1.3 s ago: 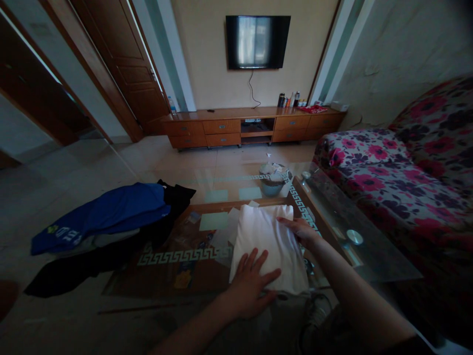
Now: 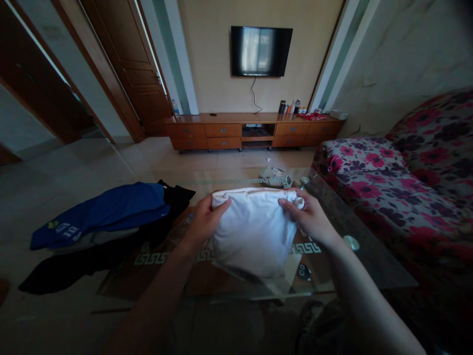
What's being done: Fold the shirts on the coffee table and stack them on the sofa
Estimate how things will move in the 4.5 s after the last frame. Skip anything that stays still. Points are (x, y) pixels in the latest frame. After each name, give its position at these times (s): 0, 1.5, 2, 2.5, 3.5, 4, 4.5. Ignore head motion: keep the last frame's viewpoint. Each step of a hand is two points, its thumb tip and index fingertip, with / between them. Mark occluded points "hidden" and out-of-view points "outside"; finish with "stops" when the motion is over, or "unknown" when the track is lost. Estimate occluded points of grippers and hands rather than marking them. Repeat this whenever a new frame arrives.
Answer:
folded white shirt: (253, 232) (257, 243) (328, 238) (343, 236) stops
blue marathon T-shirt: (107, 212) (107, 212) (107, 212) (107, 212) (203, 240) (245, 250) (248, 250)
left hand: (230, 199)/(230, 197) (215, 254)/(212, 264) (204, 253)/(201, 262) (154, 229)/(153, 229) (163, 203)/(168, 201) (199, 214)/(193, 204) (234, 262)/(236, 252)
right hand: (282, 200)/(280, 198) (240, 243)/(249, 226) (303, 236)/(303, 222) (332, 231)/(330, 221) (259, 256)/(264, 219) (269, 234)/(265, 227) (263, 268)/(262, 242)

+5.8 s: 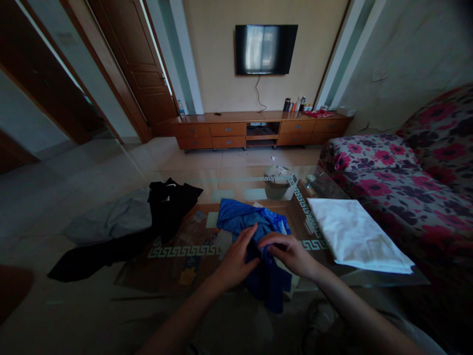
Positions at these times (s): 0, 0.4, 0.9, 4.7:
blue marathon T-shirt: (257, 247) (254, 247) (249, 249) (246, 250)
left hand: (257, 260)/(259, 229) (243, 241)/(244, 232) (231, 233)/(236, 223) outside/(12, 65)
right hand: (267, 249)/(259, 248) (262, 280)/(270, 278) (267, 249)/(264, 251) outside/(460, 93)

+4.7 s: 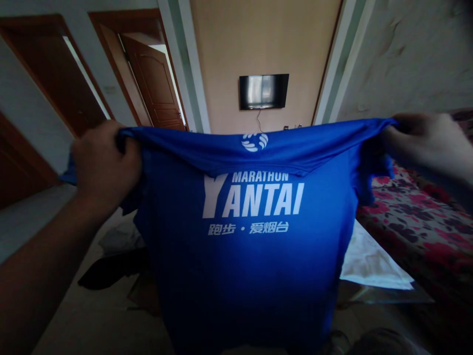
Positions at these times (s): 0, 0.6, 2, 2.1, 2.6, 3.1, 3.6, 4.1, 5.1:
blue marathon T-shirt: (248, 237) (259, 247) (255, 248) (255, 248) (255, 253) (257, 259) (258, 259) (257, 262) (257, 258)
left hand: (130, 137)/(132, 136) (211, 189)/(209, 191) (233, 208)/(230, 201) (233, 208)/(231, 201) (239, 240)/(237, 226) (239, 261)/(238, 242) (213, 233)/(210, 229) (208, 227)/(208, 230) (231, 250)/(231, 244)
right hand: (382, 123)/(382, 137) (304, 184)/(312, 193) (269, 205)/(270, 197) (268, 206)/(268, 199) (272, 236)/(275, 224) (279, 253)/(280, 237) (278, 243)/(279, 233) (273, 240)/(272, 234) (274, 248)/(272, 240)

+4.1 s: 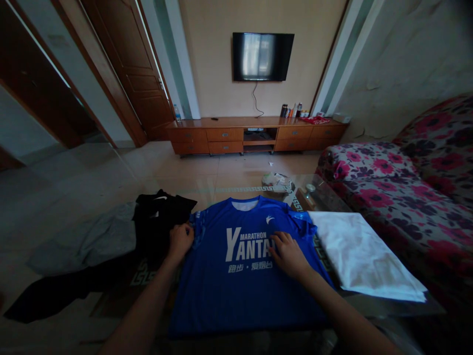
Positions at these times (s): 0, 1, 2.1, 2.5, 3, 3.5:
left hand: (192, 228)/(192, 231) (219, 260)/(220, 252) (206, 247)/(202, 230) (214, 251)/(213, 232) (219, 256)/(218, 235) (219, 256)/(218, 235)
right hand: (271, 246)/(269, 237) (271, 256)/(268, 244) (271, 259)/(268, 243) (271, 259)/(269, 243) (306, 225)/(311, 221) (312, 228)/(315, 230)

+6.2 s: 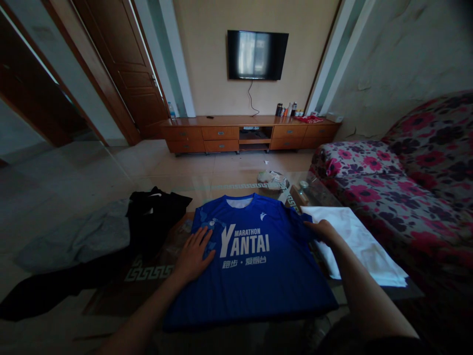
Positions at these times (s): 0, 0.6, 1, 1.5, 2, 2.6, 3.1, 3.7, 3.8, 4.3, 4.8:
left hand: (213, 250)/(212, 231) (213, 250)/(213, 231) (214, 250)/(212, 232) (213, 250)/(213, 231) (214, 250)/(212, 231) (209, 238)/(208, 225) (211, 227)/(208, 213) (214, 227)/(211, 213) (221, 231)/(220, 216) (222, 237)/(220, 222) (216, 246)/(211, 228)

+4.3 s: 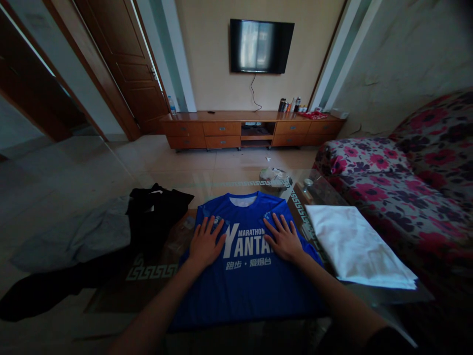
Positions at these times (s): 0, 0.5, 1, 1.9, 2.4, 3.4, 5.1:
blue marathon T-shirt: (249, 264) (249, 263) (251, 271) (252, 267) (252, 283) (253, 275) (253, 308)
left hand: (225, 235)/(223, 220) (219, 245)/(214, 226) (194, 248)/(199, 247) (188, 347)/(194, 317) unknown
right hand: (264, 234)/(264, 218) (276, 234)/(277, 218) (298, 238)/(292, 236) (327, 347)/(330, 340) outside/(345, 352) (349, 279)/(334, 257) (418, 309)/(413, 318)

